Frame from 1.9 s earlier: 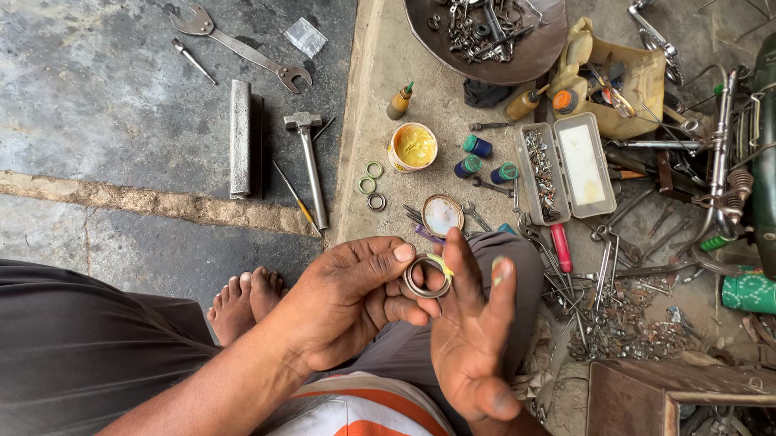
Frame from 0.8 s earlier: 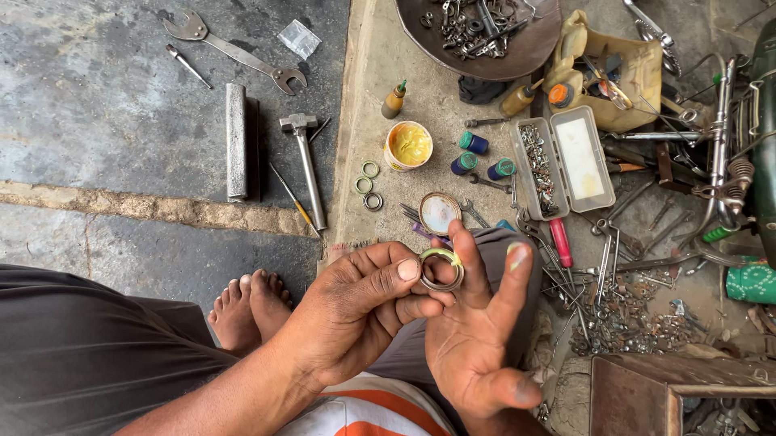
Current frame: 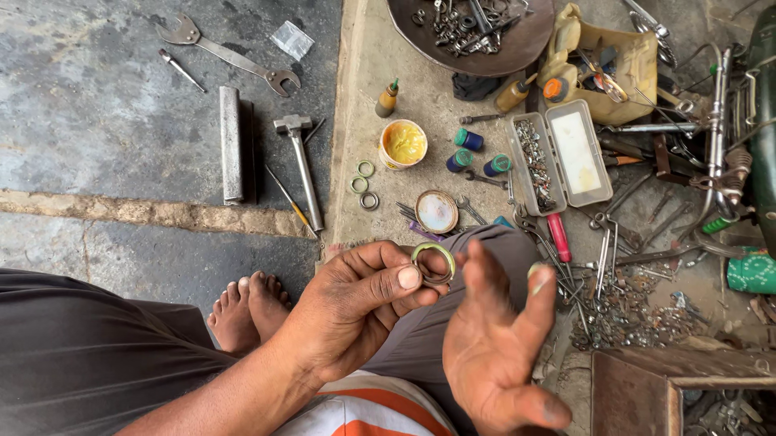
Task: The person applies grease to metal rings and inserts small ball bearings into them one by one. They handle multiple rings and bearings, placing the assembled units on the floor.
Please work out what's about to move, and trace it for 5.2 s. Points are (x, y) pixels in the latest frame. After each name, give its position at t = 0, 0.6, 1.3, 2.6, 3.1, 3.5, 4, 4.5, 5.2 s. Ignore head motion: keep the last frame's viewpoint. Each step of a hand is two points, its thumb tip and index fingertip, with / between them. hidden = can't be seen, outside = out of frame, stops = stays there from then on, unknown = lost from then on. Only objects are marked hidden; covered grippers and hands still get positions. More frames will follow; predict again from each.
thin metal bearing ring: (433, 263) (438, 272) (447, 286) (437, 278) (436, 279) (440, 288) (443, 292) (438, 275) (423, 280)
left hand: (405, 273)/(413, 275) (414, 285)/(415, 281) (426, 302)/(424, 295) (425, 299)/(424, 290) (415, 290)/(419, 282) (410, 289)/(420, 284) (412, 297)/(422, 293) (431, 305)/(424, 298) (393, 263)/(413, 272)
right hand: (567, 413)/(543, 259) (552, 363)/(499, 256) (581, 313)/(469, 273) (549, 349)/(442, 270) (601, 316)/(474, 274) (546, 344)/(464, 275) (572, 303)/(450, 280) (561, 323)/(484, 239) (462, 332)/(491, 221)

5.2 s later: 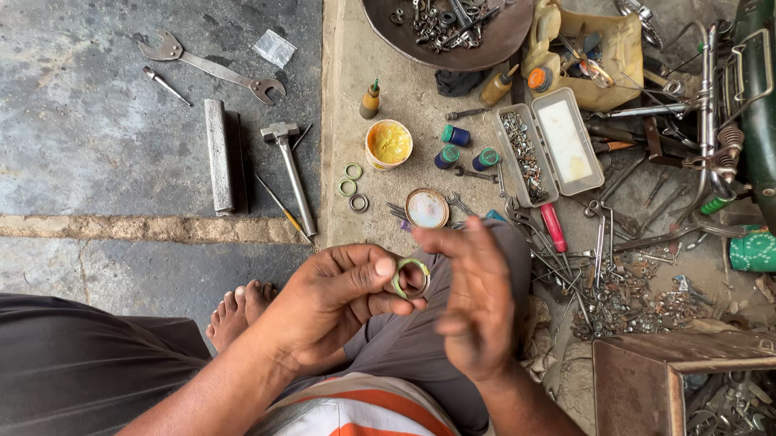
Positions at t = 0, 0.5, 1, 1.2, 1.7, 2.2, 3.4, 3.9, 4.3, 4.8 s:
thin metal bearing ring: (411, 279) (411, 282) (415, 285) (410, 269) (416, 282) (414, 267) (370, 222) (353, 218) (349, 218) (346, 211)
left hand: (380, 263)/(401, 271) (378, 259)/(398, 276) (384, 266)/(405, 279) (375, 253)/(397, 266) (381, 265)/(401, 277) (380, 261)/(397, 270) (363, 237)/(366, 232) (335, 213)/(353, 217) (338, 215)/(348, 219) (330, 207)/(344, 216)
right hand: (446, 329)/(473, 216) (503, 347)/(434, 270) (548, 286)/(425, 293) (559, 310)/(439, 287) (550, 327)/(447, 275) (555, 324)/(441, 272) (453, 179)/(460, 152) (427, 165)/(403, 148) (424, 155)/(412, 153) (421, 161)/(416, 140)

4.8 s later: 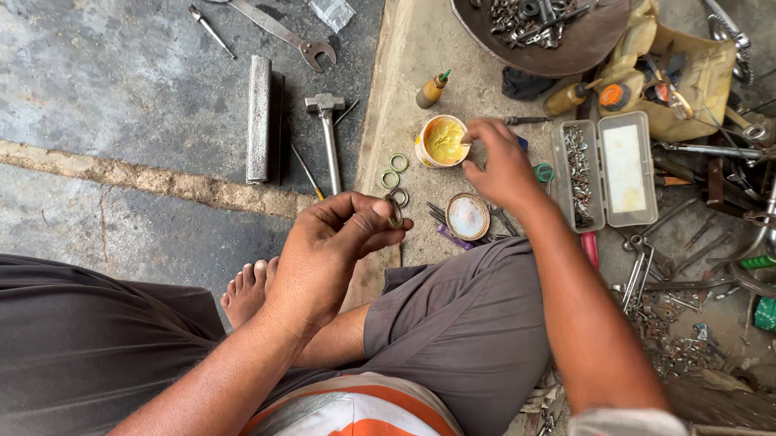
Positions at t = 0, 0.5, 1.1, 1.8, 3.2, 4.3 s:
thin metal bearing ring: (394, 212) (434, 258) (444, 286) (449, 275) (354, 182) (417, 184)
left hand: (379, 206)/(390, 215) (403, 234)/(416, 248) (415, 255)/(433, 274) (416, 252)/(431, 267) (343, 176)/(345, 181) (365, 196)/(350, 195)
right hand: (466, 162)/(466, 138) (561, 296)/(474, 252) (556, 372)/(484, 284) (614, 410)/(542, 285) (585, 209)/(549, 157) (558, 206)/(513, 163)

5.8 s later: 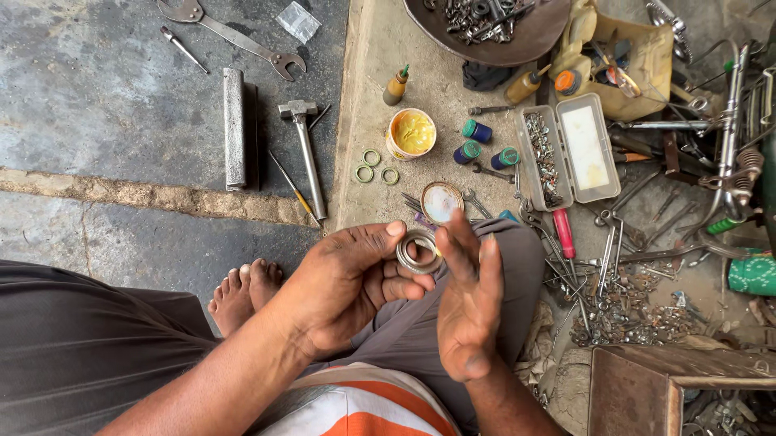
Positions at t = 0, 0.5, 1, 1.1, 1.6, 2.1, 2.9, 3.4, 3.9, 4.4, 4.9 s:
wide grooved metal bearing ring: (420, 252) (425, 261) (431, 268) (432, 267) (433, 272) (433, 271) (435, 272) (434, 257) (440, 268) (430, 249) (375, 200)
left hand: (390, 227)/(416, 242) (395, 233)/(422, 252) (405, 242)/(425, 262) (404, 240)/(427, 259) (405, 247)/(428, 266) (407, 247)/(427, 265) (407, 251)/(425, 265) (403, 246)/(419, 254) (410, 261)/(421, 265) (403, 256)/(412, 249) (368, 212)/(367, 209)
right hand: (485, 370)/(491, 240) (529, 326)/(449, 258) (583, 318)/(474, 268) (581, 297)/(468, 272) (569, 288)/(463, 286) (564, 285)/(450, 260) (563, 346)/(464, 273) (566, 334)/(462, 286) (567, 336)/(470, 264) (506, 339)/(465, 235) (451, 157)/(440, 128)

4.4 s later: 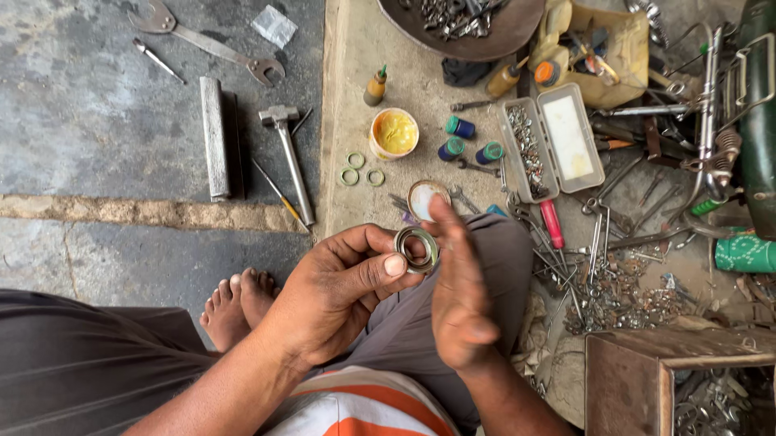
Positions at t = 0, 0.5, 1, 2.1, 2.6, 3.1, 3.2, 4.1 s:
wide grooved metal bearing ring: (416, 249) (359, 204) (350, 200) (390, 237) (398, 248) (407, 260) (409, 262) (414, 256)
left hand: (389, 258)/(399, 250) (352, 216)/(352, 212) (337, 200)/(350, 208) (360, 217)/(382, 231) (371, 228)/(392, 243) (376, 237)/(396, 255) (380, 239)/(400, 257) (379, 247)/(400, 255)
right hand: (495, 334)/(450, 233) (437, 154)/(423, 125) (428, 145)/(414, 140) (433, 243)/(416, 216) (484, 270)/(451, 240) (541, 294)/(442, 259) (544, 267)/(434, 255) (541, 320)/(449, 254)

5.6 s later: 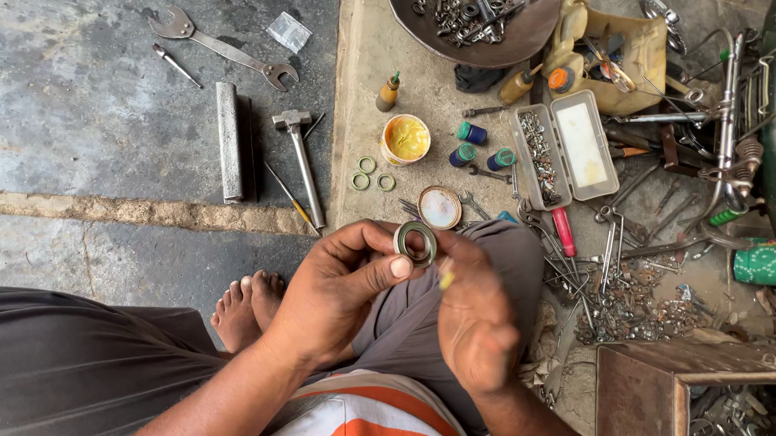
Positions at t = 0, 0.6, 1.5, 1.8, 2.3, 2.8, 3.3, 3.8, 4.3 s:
wide grooved metal bearing ring: (415, 243) (415, 265) (419, 278) (419, 267) (426, 276) (420, 252) (426, 263) (407, 239) (355, 215)
left hand: (402, 264)/(402, 252) (385, 241)/(406, 257) (390, 251)/(415, 265) (386, 247)/(406, 261) (395, 255)/(415, 268) (394, 262)/(402, 255) (401, 276)/(407, 268) (393, 259)/(389, 247) (354, 218)/(353, 222)
right hand: (495, 316)/(447, 253) (443, 320)/(473, 217) (548, 285)/(430, 269) (567, 333)/(459, 274) (571, 303)/(455, 270) (571, 332)/(459, 277) (558, 335)/(464, 258) (533, 334)/(438, 269) (479, 183)/(448, 170)

